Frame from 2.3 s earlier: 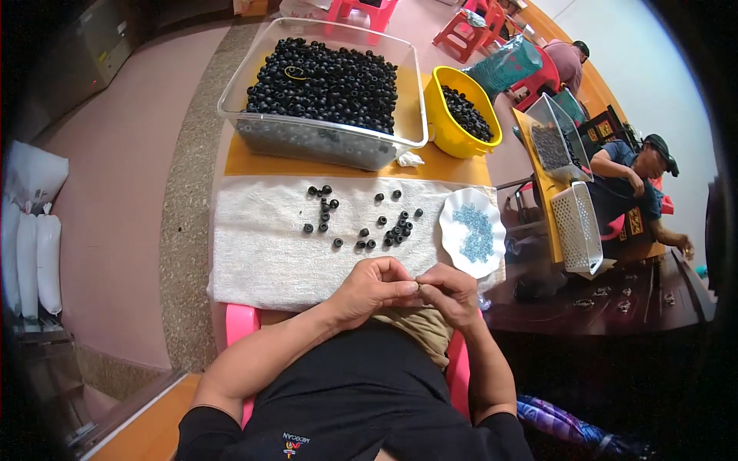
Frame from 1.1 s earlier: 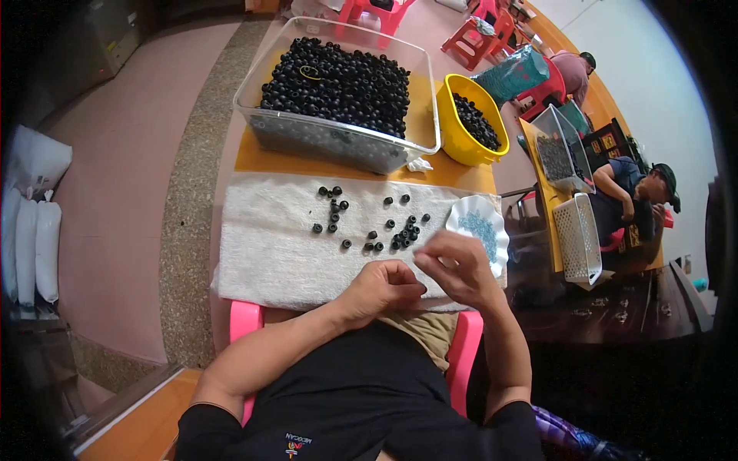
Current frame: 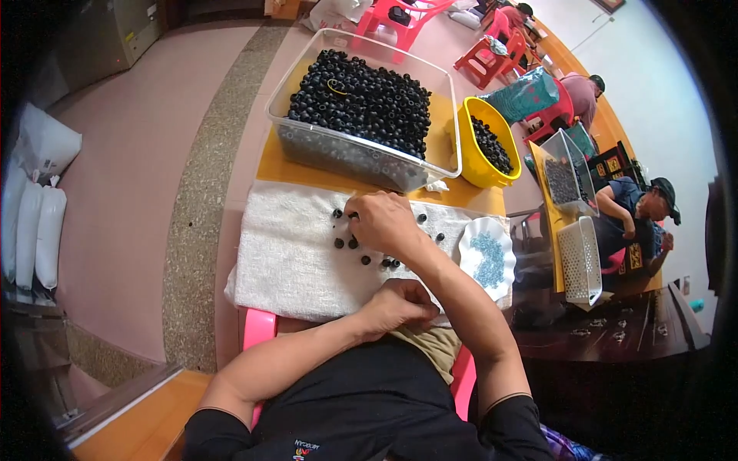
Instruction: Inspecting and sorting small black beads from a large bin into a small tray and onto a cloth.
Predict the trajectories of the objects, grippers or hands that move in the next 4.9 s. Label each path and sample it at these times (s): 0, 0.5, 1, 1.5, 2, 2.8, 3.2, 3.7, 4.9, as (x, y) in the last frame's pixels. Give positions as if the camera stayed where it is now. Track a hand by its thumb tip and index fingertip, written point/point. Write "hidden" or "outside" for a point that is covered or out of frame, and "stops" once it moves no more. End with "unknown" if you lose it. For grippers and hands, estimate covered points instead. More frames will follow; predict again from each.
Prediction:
black bead: hidden (366, 214) (401, 237) (432, 274) (433, 296) (432, 311) (432, 302) stops
left hand: (436, 310)/(430, 307) (435, 309)/(430, 308) (435, 307)/(429, 308) (432, 303)/(431, 292) (430, 305)/(429, 293) (431, 314)/(427, 306) stops
right hand: (361, 222)/(357, 215) (369, 221)/(365, 213) (405, 244)/(403, 235) (435, 277)/(435, 270) (439, 300)/(437, 292) (438, 316)/(435, 309) (438, 307)/(435, 299) (436, 311)/(435, 304) (430, 314)/(447, 292)

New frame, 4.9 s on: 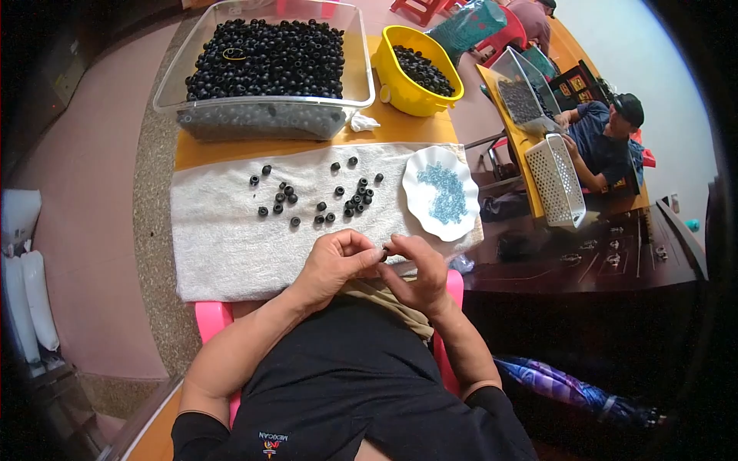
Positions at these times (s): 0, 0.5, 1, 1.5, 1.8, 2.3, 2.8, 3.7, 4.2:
right hand: (383, 266)/(393, 239) (385, 263)/(399, 232) (385, 265)/(387, 240) (382, 261)/(386, 236) (383, 259)/(392, 233) (385, 262)/(399, 232) (387, 258)/(400, 237) (452, 94)/(459, 83) (318, 187)/(314, 178)

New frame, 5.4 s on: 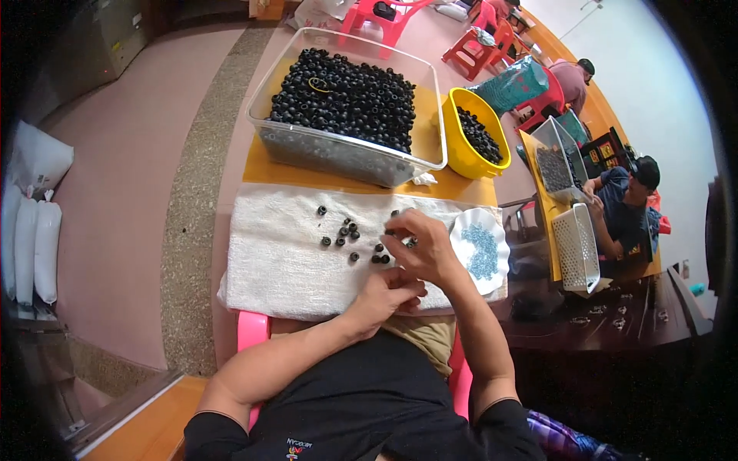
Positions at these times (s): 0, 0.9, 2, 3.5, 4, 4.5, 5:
black bead: (389, 232) (422, 289) (423, 299) (414, 289) stops
left hand: (420, 287)/(424, 287) (417, 290)/(414, 285) (417, 301)/(421, 294) (410, 293)/(411, 288) stops
right hand: (388, 241)/(390, 228) (422, 296)/(427, 284) (431, 304)/(428, 298) (429, 284)/(432, 281) (464, 270)/(464, 264) (469, 257)/(468, 252) (471, 251)/(469, 246)

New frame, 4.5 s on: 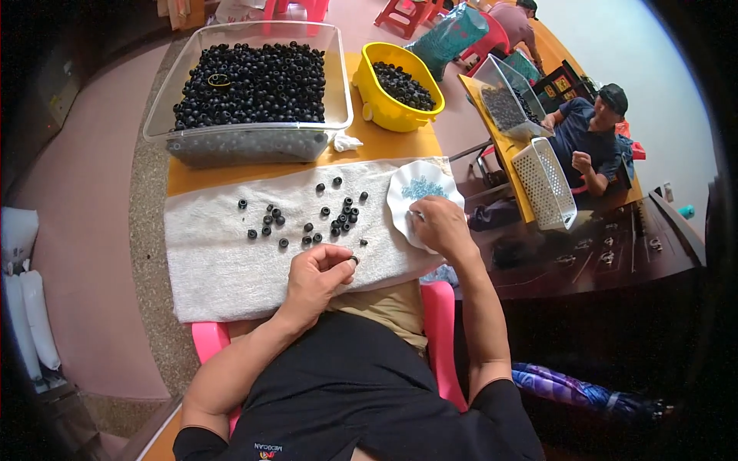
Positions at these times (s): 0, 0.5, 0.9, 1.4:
right hand: (418, 216)/(416, 211) (417, 209)/(414, 203) (411, 224)/(408, 209) (372, 263)/(370, 254)

